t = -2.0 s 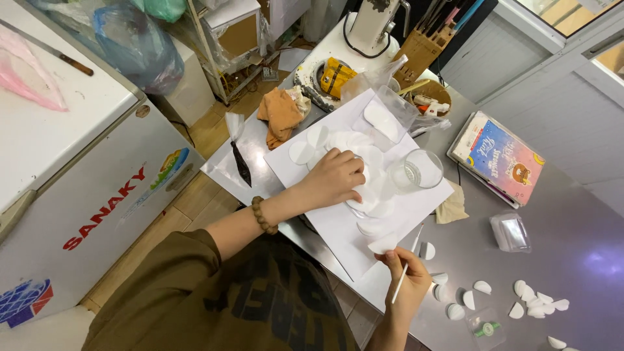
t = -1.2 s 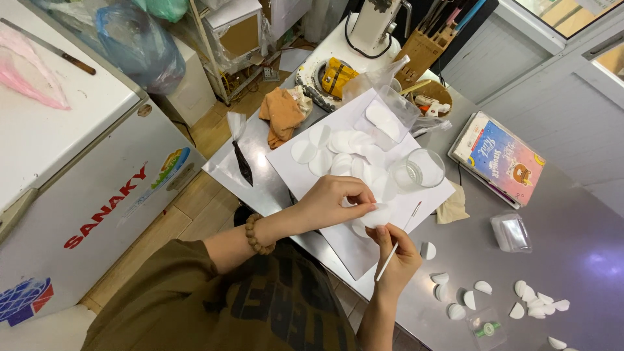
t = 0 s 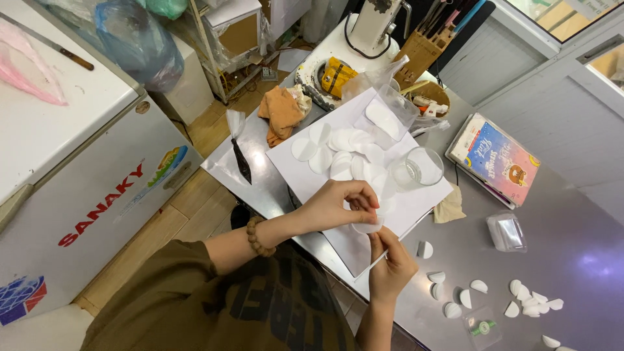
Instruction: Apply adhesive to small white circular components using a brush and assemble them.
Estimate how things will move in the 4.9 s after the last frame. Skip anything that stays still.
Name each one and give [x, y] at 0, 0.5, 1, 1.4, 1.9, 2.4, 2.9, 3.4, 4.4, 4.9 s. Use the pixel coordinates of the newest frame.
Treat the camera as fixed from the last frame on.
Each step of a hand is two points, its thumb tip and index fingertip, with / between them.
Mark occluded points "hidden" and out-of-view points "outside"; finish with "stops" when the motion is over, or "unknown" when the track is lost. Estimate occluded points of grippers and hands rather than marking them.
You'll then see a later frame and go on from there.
thin white-handled paintbrush: [382, 255] [404, 253] [424, 256] [379, 259] [406, 212] [401, 230] [405, 243] [412, 241] [460, 185] [439, 173]
folded white paper disc: [368, 223] [387, 227] [394, 234] [357, 238] stops
folded white paper disc: hidden hidden hidden [367, 199] [357, 197] [367, 225] [382, 244] [384, 242] [345, 210] [346, 211]
left hand: [373, 221]/[373, 208] [375, 224]/[375, 218] [360, 233]/[357, 209] [366, 196]/[364, 189] [365, 203]/[364, 195] [369, 224]/[370, 213] [372, 231]/[382, 225] [368, 244]/[380, 246] [329, 206]/[348, 202] [333, 205]/[348, 200]
right hand: [372, 233]/[378, 227] [385, 234]/[388, 233] [400, 241]/[403, 243] [362, 246]/[371, 248] [389, 199]/[395, 201] [380, 228]/[375, 224] [396, 248]/[387, 240] [392, 237]/[404, 220] [492, 174]/[466, 177] [438, 158]/[435, 167]

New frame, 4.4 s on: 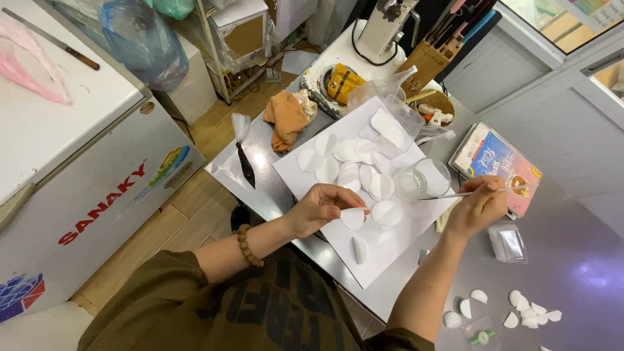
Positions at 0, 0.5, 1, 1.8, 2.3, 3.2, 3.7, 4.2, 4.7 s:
thin white-handled paintbrush: [466, 194] [446, 182] [423, 275] [406, 249] [421, 245] [408, 246] [411, 242] [415, 242] [409, 241]
folded white paper disc: [359, 250] [359, 250] [359, 250] [359, 250] [392, 244] [379, 239] [382, 238] [382, 243] [376, 242]
folded white paper disc: [353, 217] [353, 218] [367, 226] [354, 218] [362, 228] [372, 236] stops
left hand: [337, 213]/[356, 209] [341, 212]/[355, 207] [348, 219]/[371, 220] [340, 215]/[359, 207] [349, 236]/[362, 209] [355, 253]/[366, 226] [356, 253]/[366, 227] [357, 253]/[367, 228] [355, 258]/[367, 232]
right hand: [499, 184]/[472, 186] [445, 167]/[442, 175] [437, 308]/[437, 275] [374, 268]/[376, 234] [364, 265]/[385, 226] [353, 255]/[386, 230] [357, 253]/[393, 223] [359, 263]/[396, 224] [353, 261]/[387, 230]

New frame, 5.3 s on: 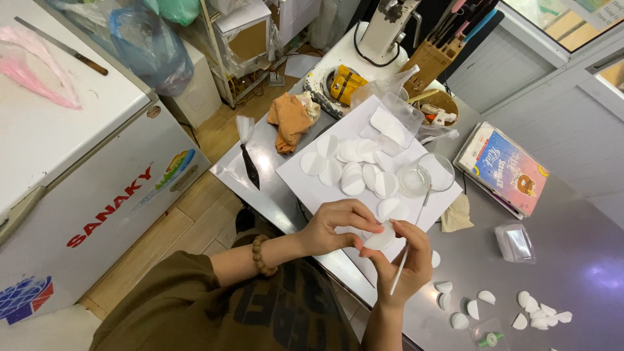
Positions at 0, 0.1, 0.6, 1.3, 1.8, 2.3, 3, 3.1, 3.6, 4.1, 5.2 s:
thin white-handled paintbrush: [411, 240] [414, 242] [416, 243] [475, 232] [457, 188] [428, 260] [423, 272] [418, 275] [405, 243] [410, 243] [425, 269]
folded white paper disc: [380, 237] [379, 238] [378, 239] [362, 208] [353, 210] [362, 232] [361, 234] [361, 233] [369, 245] [377, 248] [372, 234]
folded white paper disc: [377, 236] [377, 237] [378, 238] [360, 208] [352, 210] [360, 232] [359, 235] [359, 233] [367, 245] [375, 247] [370, 234]
left hand: [360, 252]/[376, 231] [358, 237]/[374, 232] [372, 240]/[375, 230] [358, 198]/[364, 193] [349, 200]/[357, 195] [360, 217]/[372, 213] [359, 220]/[372, 216] [359, 220]/[371, 214] [366, 233]/[373, 227] [370, 237]/[379, 229] [365, 221]/[371, 220]
right hand: [357, 249]/[395, 226] [354, 246]/[397, 227] [352, 243]/[391, 240] [491, 278]/[495, 212] [446, 174]/[451, 181] [427, 254]/[418, 238] [423, 259]/[413, 245] [415, 274]/[404, 259] [356, 262]/[392, 238] [362, 264]/[397, 244] [451, 298]/[421, 259]

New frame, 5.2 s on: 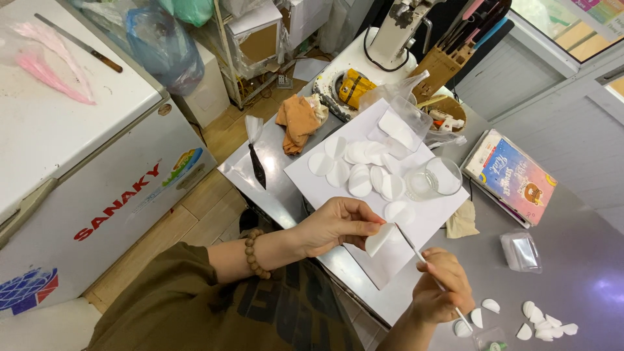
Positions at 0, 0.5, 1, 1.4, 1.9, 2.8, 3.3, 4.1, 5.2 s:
thin white-handled paintbrush: [433, 276] [440, 264] [405, 247] [404, 250] [439, 243] [397, 242] [420, 256] [401, 245] [395, 242]
folded white paper disc: [380, 239] [379, 237] [384, 253] [383, 249] [369, 227] [374, 249] [396, 249] [370, 231] [361, 228]
folded white paper disc: [378, 239] [378, 237] [383, 252] [382, 249] [368, 227] [373, 248] [395, 249] [369, 230] [360, 227]
creased white paper disc: [320, 164] [320, 164] [320, 164] [320, 164] [320, 164] [320, 164] [319, 166] [328, 185] [333, 188]
left hand: [374, 225]/[380, 225] [375, 228]/[380, 223] [374, 278]/[398, 244] [373, 270]/[398, 243] [365, 246]/[380, 213] [367, 243]/[376, 240] [323, 174]/[306, 159] [329, 182]/[323, 181] [356, 223]/[353, 219]
right hand: [459, 307]/[429, 266] [461, 306]/[443, 268] [391, 250]/[405, 251] [385, 253]/[401, 254] [425, 241]/[423, 231] [372, 252]/[386, 228] [405, 249]/[408, 240] [377, 236]/[385, 229] [367, 232]/[373, 229]

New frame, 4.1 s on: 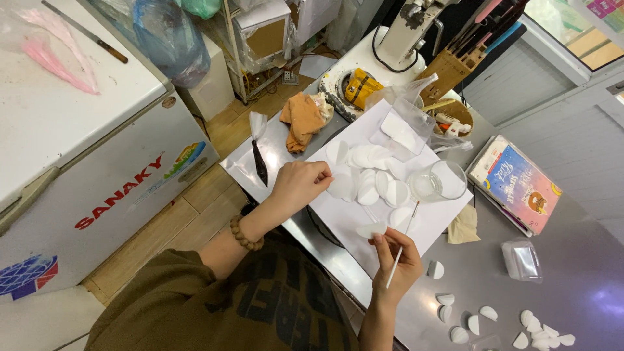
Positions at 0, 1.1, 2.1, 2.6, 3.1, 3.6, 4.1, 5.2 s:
thin white-handled paintbrush: [402, 246] [396, 242] [410, 246] [411, 251] [408, 251] [404, 248] [399, 251] [440, 297]
folded white paper disc: [371, 230] [363, 225] [367, 226] [378, 241] [380, 242] [378, 255] [374, 252] [437, 280]
folded white paper disc: [371, 229] [362, 224] [366, 226] [377, 240] [379, 241] [377, 254] [373, 251] [437, 279]
left hand: [332, 179]/[326, 178] [358, 221]/[355, 217] [371, 228]/[376, 221] [370, 265]/[392, 231] [372, 263]/[360, 243] [361, 279]/[388, 241] [360, 275]/[386, 237] [337, 206]/[346, 180]
right hand: [378, 235]/[387, 229] [368, 231]/[375, 228] [372, 233]/[385, 229] [391, 245]/[397, 241] [393, 246]/[393, 246] [391, 266]/[388, 250] [389, 260]/[388, 259] [433, 280]/[439, 289]

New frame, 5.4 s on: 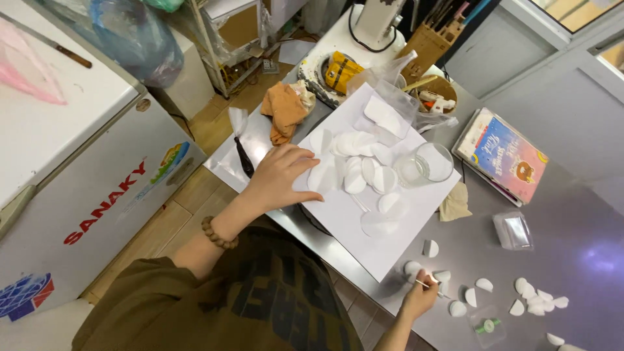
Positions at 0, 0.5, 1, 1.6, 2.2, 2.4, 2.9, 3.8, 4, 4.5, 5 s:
thin white-handled paintbrush: [429, 288] [472, 294] [413, 268] [372, 232] [385, 234] [385, 233] [379, 223] [398, 240] [401, 239] [423, 244] [413, 246]
creased white paper disc: [321, 178] [315, 175] [316, 181] [343, 215] [363, 220] [360, 223] [371, 234] [366, 234] [367, 229] [386, 243] [374, 249]
left hand: [318, 193]/[315, 162] [311, 182]/[321, 160] [318, 195]/[330, 168] [348, 222]/[354, 200] [349, 227]/[368, 203] [351, 212]/[360, 207] [357, 221]/[369, 218] [362, 234]/[359, 230] [361, 234]/[362, 226] [360, 245]/[365, 234] [357, 263]/[375, 235]
right hand: [424, 272]/[424, 279] [476, 287]/[469, 275] [406, 266]/[403, 245] [350, 230]/[363, 213] [371, 230]/[371, 217] [369, 229]/[370, 216] [400, 238]/[383, 236] [371, 238]/[377, 230] [377, 234]/[378, 231] [401, 239]/[412, 229] [388, 245]/[399, 236]

